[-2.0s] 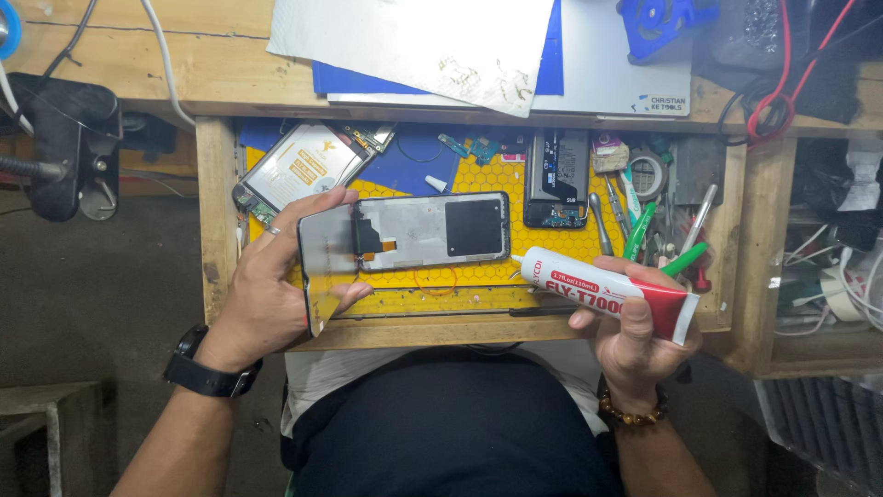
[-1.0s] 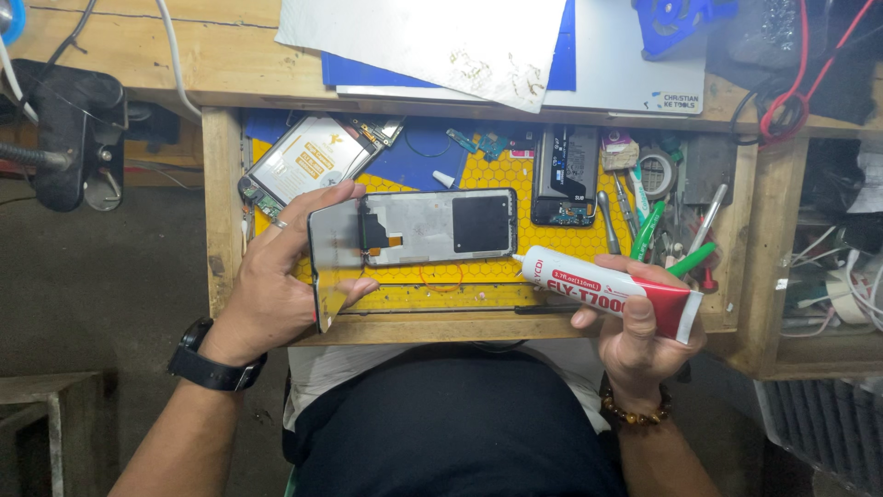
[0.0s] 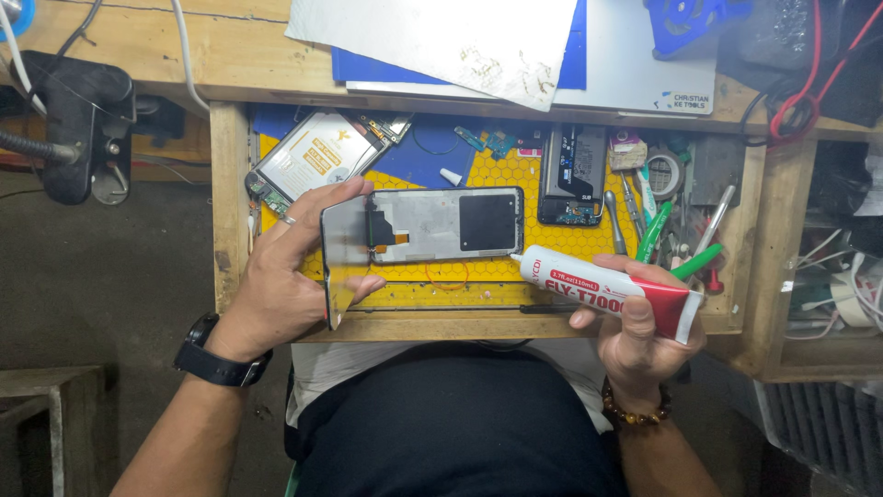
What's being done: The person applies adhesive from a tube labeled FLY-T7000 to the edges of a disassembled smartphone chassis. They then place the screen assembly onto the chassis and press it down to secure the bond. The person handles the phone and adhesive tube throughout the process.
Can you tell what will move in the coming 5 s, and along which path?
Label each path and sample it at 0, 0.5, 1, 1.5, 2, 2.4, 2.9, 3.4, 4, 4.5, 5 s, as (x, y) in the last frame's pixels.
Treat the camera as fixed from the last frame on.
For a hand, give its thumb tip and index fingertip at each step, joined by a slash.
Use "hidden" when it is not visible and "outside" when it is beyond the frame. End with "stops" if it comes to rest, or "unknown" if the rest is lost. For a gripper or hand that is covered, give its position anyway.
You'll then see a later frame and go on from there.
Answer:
white and red FLY-T7000 adhesive tube: (608, 291) (598, 290) (585, 290) (579, 289) (570, 287) (566, 289) (558, 287) (550, 286) (543, 284) (529, 284) (517, 283)
right hand: (634, 299)/(629, 269) (625, 298)/(619, 265) (612, 297)/(606, 266) (605, 300)/(601, 264) (598, 298)/(596, 262) (594, 297)/(591, 262) (588, 295)/(585, 259) (578, 293)/(577, 255) (569, 294)/(566, 254) (555, 292)/(550, 256) (542, 291)/(536, 251)

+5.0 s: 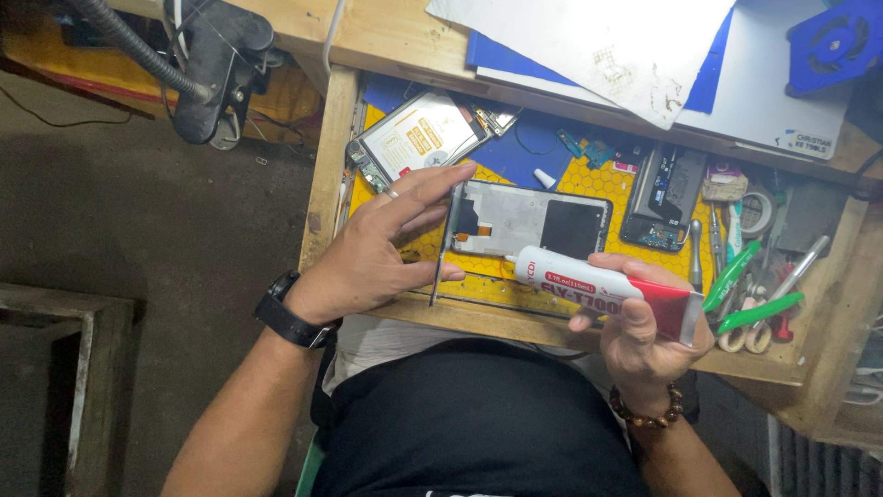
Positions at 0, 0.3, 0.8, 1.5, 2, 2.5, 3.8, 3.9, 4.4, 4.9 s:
white and red FLY-T7000 adhesive tube: (607, 290) (603, 288) (593, 284) (580, 280) (568, 277) (562, 275) (556, 274) (557, 274) (678, 275) (710, 302)
black phone screen assembly: (447, 240) (450, 244) (449, 246) (448, 247) (444, 244) (445, 248) (447, 251) (446, 251) (448, 242) (486, 228)
left hand: (461, 277)/(474, 168) (463, 278)/(475, 171) (461, 275)/(472, 168) (463, 275)/(475, 169) (465, 276)/(475, 169) (456, 274)/(476, 171) (455, 276)/(476, 176) (457, 276)/(475, 173) (470, 273)/(481, 170) (494, 276)/(516, 165)
right hand: (637, 303)/(631, 263) (633, 299)/(629, 259) (624, 300)/(618, 257) (612, 296)/(605, 252) (597, 294)/(585, 251) (592, 292)/(583, 247) (586, 293)/(576, 249) (586, 290)/(576, 249) (759, 269)/(709, 263) (790, 303)/(739, 294)

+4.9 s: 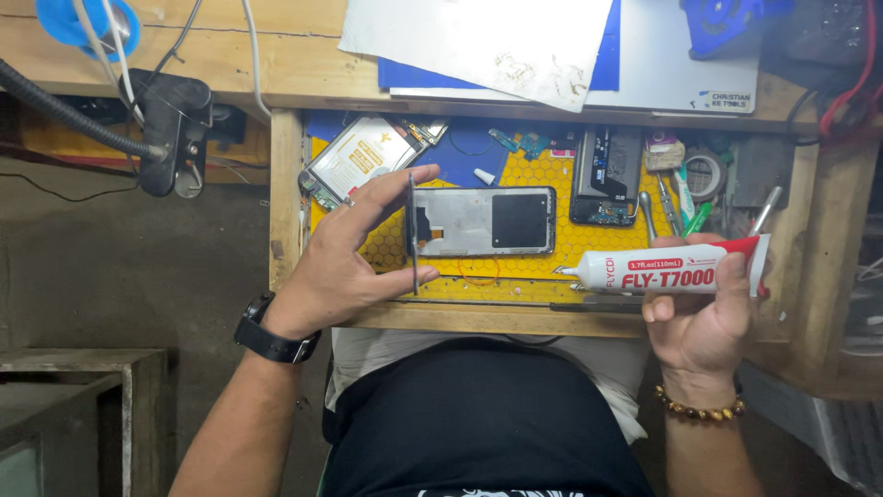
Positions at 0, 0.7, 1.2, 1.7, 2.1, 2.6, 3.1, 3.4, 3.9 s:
white and red FLY-T7000 adhesive tube: (671, 269) (584, 249) (585, 248) (591, 250) (597, 251) (605, 253) (610, 253) stops
black phone screen assembly: (414, 232) (423, 239) (426, 241) (427, 242) (433, 241) (450, 240) (458, 237) (464, 238) (472, 240)
left hand: (433, 276)/(427, 170) (435, 275)/(426, 170) (438, 280)/(428, 170) (435, 283)/(429, 171) (449, 293)/(439, 173) (444, 279)/(451, 174) (451, 277)/(456, 177) (451, 278)/(462, 179) (454, 278)/(468, 178)
right hand: (746, 256)/(697, 256) (625, 238)/(602, 221) (625, 238)/(601, 221) (630, 238)/(607, 221) (638, 239)/(613, 225) (647, 241)/(624, 225) (650, 243)/(625, 228) (653, 244)/(628, 227) (659, 243)/(633, 228)

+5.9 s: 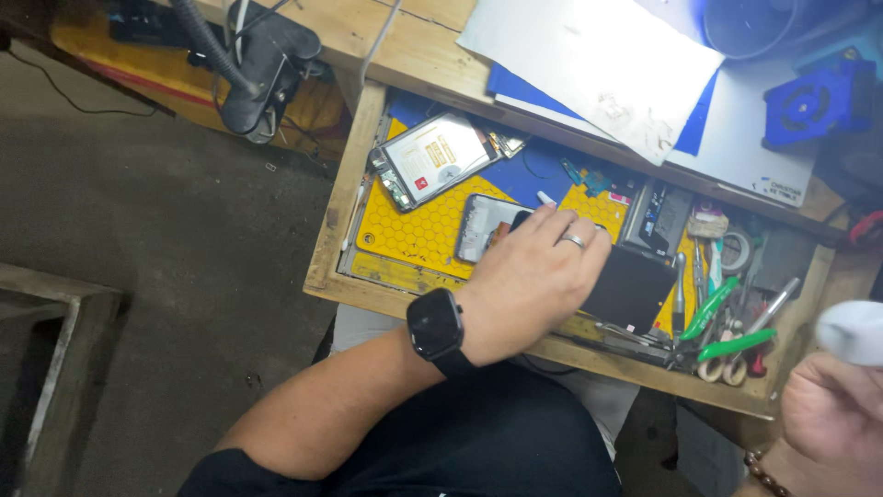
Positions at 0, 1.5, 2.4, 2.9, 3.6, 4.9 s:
white and red FLY-T7000 adhesive tube: (853, 331) (543, 192) (549, 186) (553, 180) (557, 177) (565, 168)
black phone screen assembly: (596, 273) (601, 292) (609, 291) stops
left hand: (576, 273)/(586, 246) (579, 294)/(590, 274) (578, 293)/(581, 285) (581, 288)/(582, 277) (578, 284)/(585, 268) (583, 277)/(587, 260)
right hand: outside (559, 168)/(541, 165) (569, 157)/(551, 157) (573, 152)/(554, 150) (578, 145)/(559, 147) (589, 134)/(570, 140)

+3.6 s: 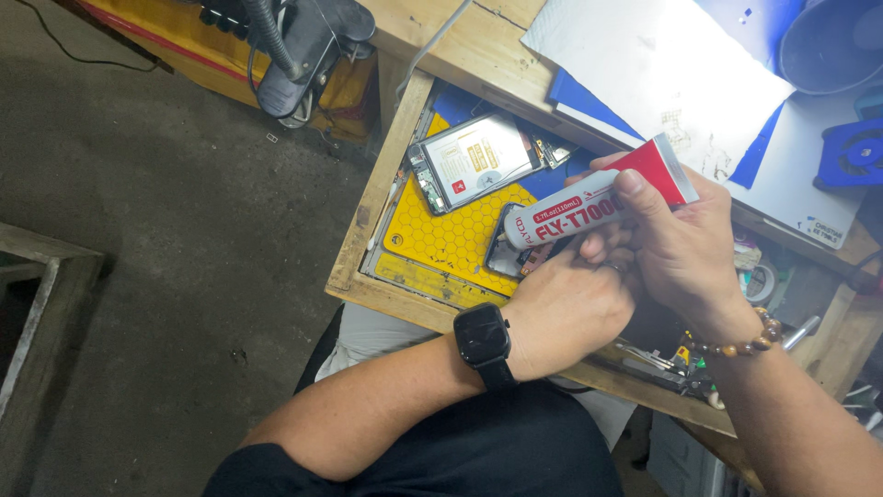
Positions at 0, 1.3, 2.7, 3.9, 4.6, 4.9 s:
white and red FLY-T7000 adhesive tube: (599, 200) (609, 192) (620, 186) (622, 187) (615, 193) (615, 193)
left hand: (602, 309)/(610, 294) (609, 304)/(614, 287) (609, 304)/(621, 274) (609, 300)/(618, 277) (606, 307)/(612, 288) (604, 310)/(608, 293)
right hand: (628, 171)/(601, 169) (643, 162)/(614, 163) (658, 161)/(627, 158) (661, 165)/(629, 159) (654, 169)/(623, 165) (653, 171)/(623, 163)

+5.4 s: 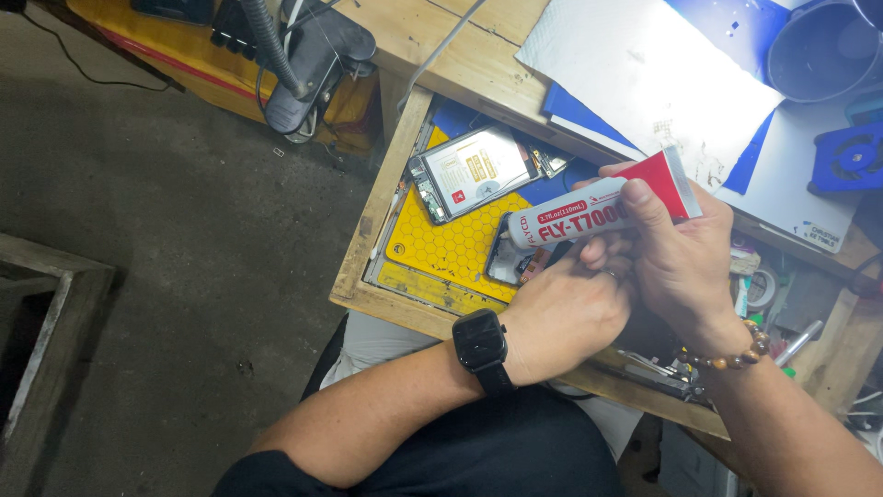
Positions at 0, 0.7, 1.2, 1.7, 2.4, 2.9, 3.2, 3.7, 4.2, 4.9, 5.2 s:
white and red FLY-T7000 adhesive tube: (602, 207) (602, 205) (594, 212) (588, 214) (615, 195) outside (748, 392) (728, 398) (716, 384) (771, 403) (771, 403)
black phone screen assembly: (636, 320) (634, 321) (631, 322) (630, 321) (628, 317) (622, 311) (622, 304) (612, 301) (605, 301) (602, 306) (607, 310)
left hand: (598, 315)/(606, 299) (599, 314)/(607, 298) (592, 316)/(598, 300) (594, 317)/(604, 303) (595, 305)/(607, 282) (576, 308)/(626, 264) (577, 332)/(639, 266) (570, 329)/(632, 262) (566, 332)/(625, 260) (567, 327)/(615, 261) (582, 305)/(610, 259)
right hand: (635, 182)/(609, 178) (637, 179)/(609, 174) (625, 185)/(600, 182) (616, 192)/(593, 184) (684, 142)/(636, 155) outside/(877, 296) (748, 335)/(723, 354) (691, 362)/(725, 351) (680, 372)/(708, 338) (608, 362)/(649, 297) (594, 348)/(628, 287)

